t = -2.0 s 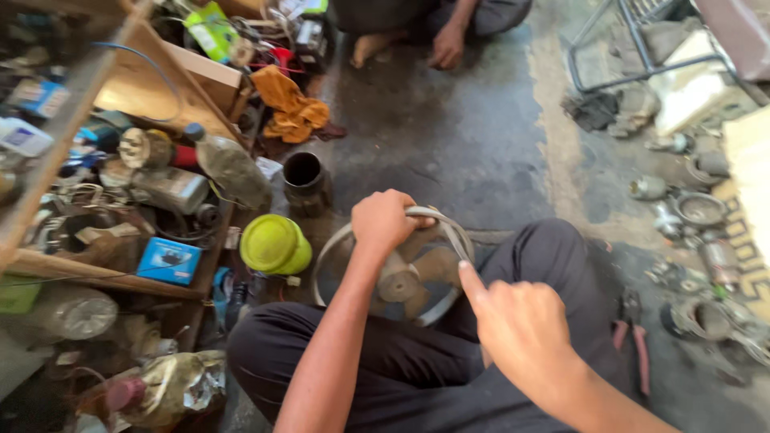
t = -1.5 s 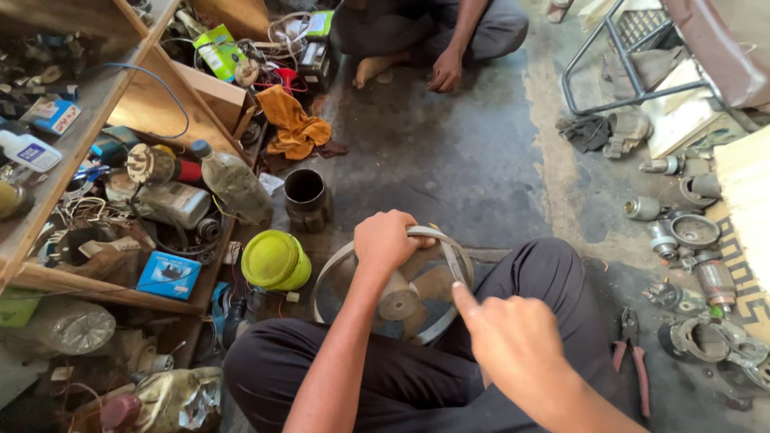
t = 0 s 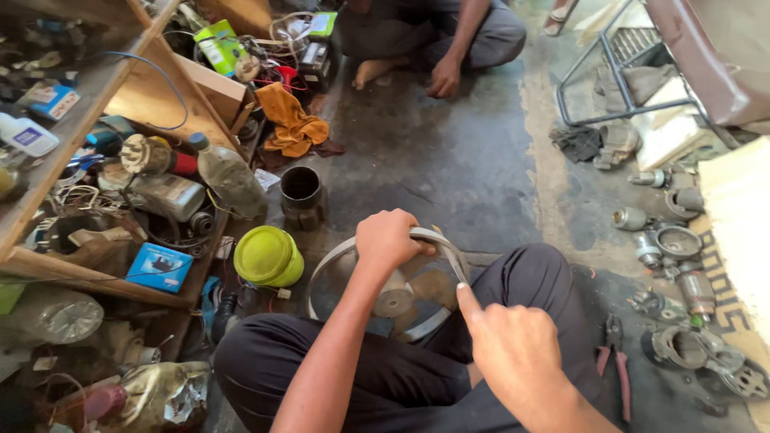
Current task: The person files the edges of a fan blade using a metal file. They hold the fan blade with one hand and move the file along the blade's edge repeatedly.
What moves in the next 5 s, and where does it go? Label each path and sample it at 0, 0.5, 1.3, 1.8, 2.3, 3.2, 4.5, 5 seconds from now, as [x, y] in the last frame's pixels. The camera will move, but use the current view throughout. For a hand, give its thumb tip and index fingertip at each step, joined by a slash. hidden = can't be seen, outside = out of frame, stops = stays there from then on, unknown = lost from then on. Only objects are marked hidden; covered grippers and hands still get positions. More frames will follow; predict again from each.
flat metal file with orange tip: [460, 272] [451, 270] [451, 260] [446, 259] [451, 259] [451, 250] [460, 295] [452, 279]
left hand: [431, 253]/[412, 238] [430, 256]/[413, 240] [432, 255]/[412, 238] [432, 263]/[412, 243] [433, 260]/[416, 241] [439, 266]/[418, 251] [428, 267]/[409, 249] [428, 252]/[406, 235]
right hand: [492, 327]/[469, 285] [473, 323]/[457, 287] [479, 308]/[456, 270] [467, 309]/[451, 272] [476, 305]/[454, 270] [468, 296]/[455, 261] [489, 368]/[474, 318] [481, 341]/[458, 294]

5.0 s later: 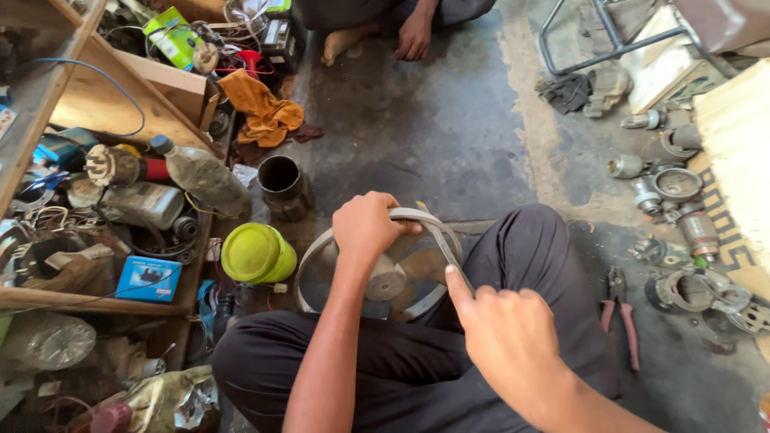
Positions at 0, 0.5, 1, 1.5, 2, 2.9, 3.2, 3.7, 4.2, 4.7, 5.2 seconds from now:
flat metal file with orange tip: [446, 254] [449, 248] [448, 247] [454, 248] [452, 236] [464, 243] [459, 253] [465, 251] [464, 256] [455, 244] [454, 245]
left hand: [420, 229]/[395, 214] [416, 223]/[393, 214] [416, 225]/[393, 212] [426, 230]/[404, 217] [439, 233]/[415, 220] [446, 242]/[424, 227] [427, 230]/[409, 213] [447, 240]/[428, 229] [435, 232]/[417, 217] [431, 236]/[411, 222] [433, 233]/[411, 215]
right hand: [482, 312]/[454, 268] [487, 304]/[457, 261] [485, 301]/[456, 260] [491, 298]/[463, 260] [479, 280]/[458, 248] [494, 291]/[471, 257] [497, 309]/[468, 265] [497, 310]/[476, 268] [502, 318]/[475, 274] [488, 298]/[462, 260] [485, 301]/[465, 260]

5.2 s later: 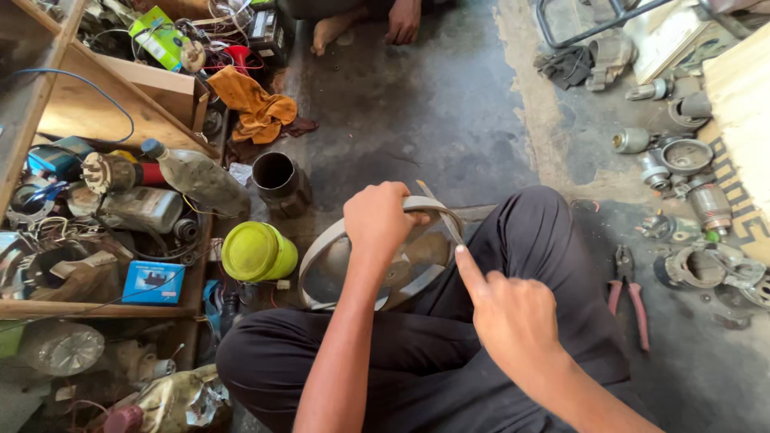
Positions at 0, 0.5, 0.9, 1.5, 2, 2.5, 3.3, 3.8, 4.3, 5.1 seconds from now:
left hand: [432, 222]/[409, 205] [442, 232]/[420, 217] [440, 227]/[416, 213] [420, 221]/[399, 207] [433, 230]/[409, 218] [436, 227]/[417, 203] [423, 222]/[404, 206] [421, 217]/[401, 203] [426, 218]/[404, 200] [428, 222]/[410, 204]
right hand: [488, 288]/[465, 248] [486, 277]/[464, 242] [494, 278]/[470, 243] [489, 303]/[456, 250] [490, 306]/[463, 253] [494, 280]/[468, 247] [483, 274]/[453, 236] [492, 278]/[464, 243] [488, 261]/[463, 227] [487, 251]/[461, 233]

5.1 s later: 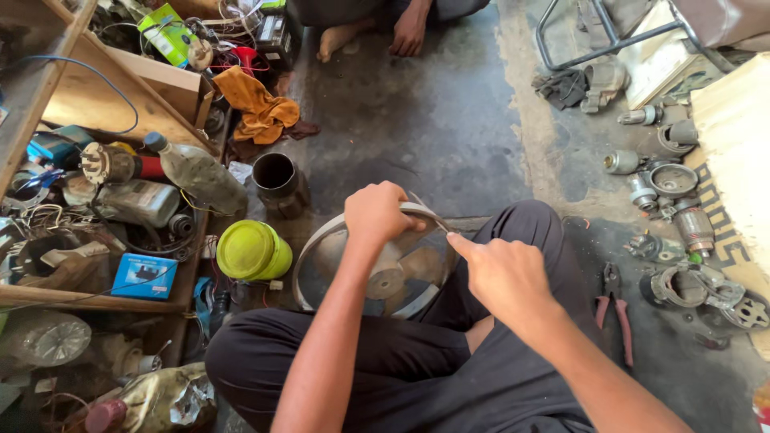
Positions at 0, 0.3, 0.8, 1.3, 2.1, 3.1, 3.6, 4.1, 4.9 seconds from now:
flat metal file with orange tip: [444, 229] [443, 227] [461, 227] [458, 225] [452, 229] [442, 226] [447, 237] [457, 249] [444, 243]
left hand: [424, 230]/[406, 211] [423, 226]/[406, 206] [425, 217]/[409, 197] [443, 215]/[417, 197] [427, 216]/[404, 204] [433, 223]/[412, 209] [431, 229]/[412, 215] [437, 227]/[422, 216] [422, 229]/[404, 212]
right hand: [480, 260]/[456, 241] [478, 266]/[457, 241] [501, 252]/[482, 238] [491, 241]/[470, 229] [491, 259]/[471, 239] [469, 251]/[450, 232] [478, 272]/[457, 244] [482, 286]/[465, 256] [476, 287]/[456, 256]

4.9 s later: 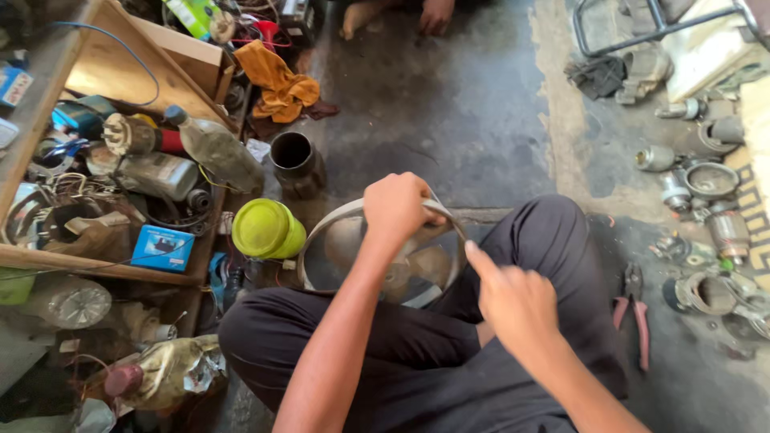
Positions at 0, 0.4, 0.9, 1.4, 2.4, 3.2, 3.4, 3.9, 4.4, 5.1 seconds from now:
grey plastic fan blade with outer ring: [385, 265] [397, 243] [383, 262] [424, 236] [418, 218] [475, 273] [481, 271] [482, 270] [480, 269] [480, 258]
flat metal file with orange tip: [460, 233] [473, 254] [461, 259] [477, 223] [499, 342] [455, 384] stops
left hand: [438, 218]/[420, 200] [459, 234]/[447, 207] [405, 205]/[393, 192] [402, 202]/[396, 198] [368, 184]/[370, 185] [399, 207]/[412, 223] [401, 204]/[414, 221] [396, 204]/[412, 220] [395, 200]/[408, 219] [352, 189]/[391, 193]
right hand: [490, 280]/[471, 247] [477, 270]/[474, 265] [484, 308]/[471, 269] [509, 271]/[508, 237] [571, 365]/[557, 344] [462, 305]/[476, 240] [470, 303]/[477, 243] [470, 305]/[480, 242] [470, 299]/[482, 239] [468, 292]/[489, 228]

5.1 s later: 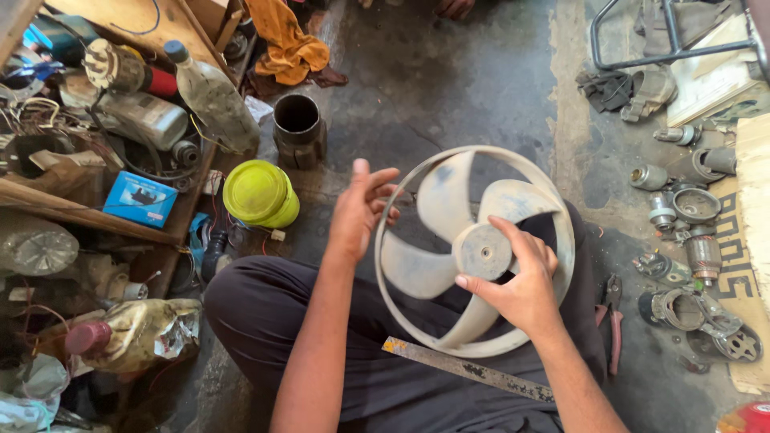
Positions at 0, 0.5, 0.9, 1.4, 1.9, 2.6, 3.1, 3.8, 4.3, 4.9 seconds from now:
grey plastic fan blade with outer ring: [479, 251] [475, 219] [461, 230] [458, 232] [445, 224] [395, 231] [393, 232] [376, 235] stops
flat metal file with orange tip: [472, 372] [472, 372] [472, 372] [472, 372] [472, 372] [472, 372] [472, 372] [471, 369] [544, 296] [469, 251]
left hand: [357, 164]/[394, 175] [397, 191]/[396, 175] [394, 189]/[393, 182] [393, 188]/[385, 179] [374, 180]/[365, 169] [400, 190]/[374, 163] [441, 229]/[439, 202] [435, 228]/[409, 191] [443, 229]/[426, 188] [450, 227]/[422, 192]
right hand: [462, 283]/[492, 222] [456, 241]/[492, 203] [448, 255]/[478, 215] [442, 251]/[475, 213] [440, 258]/[465, 213] [410, 260]/[414, 236] [410, 264]/[420, 226] [526, 402]/[522, 362] [572, 346]/[575, 308] [504, 299]/[491, 261]

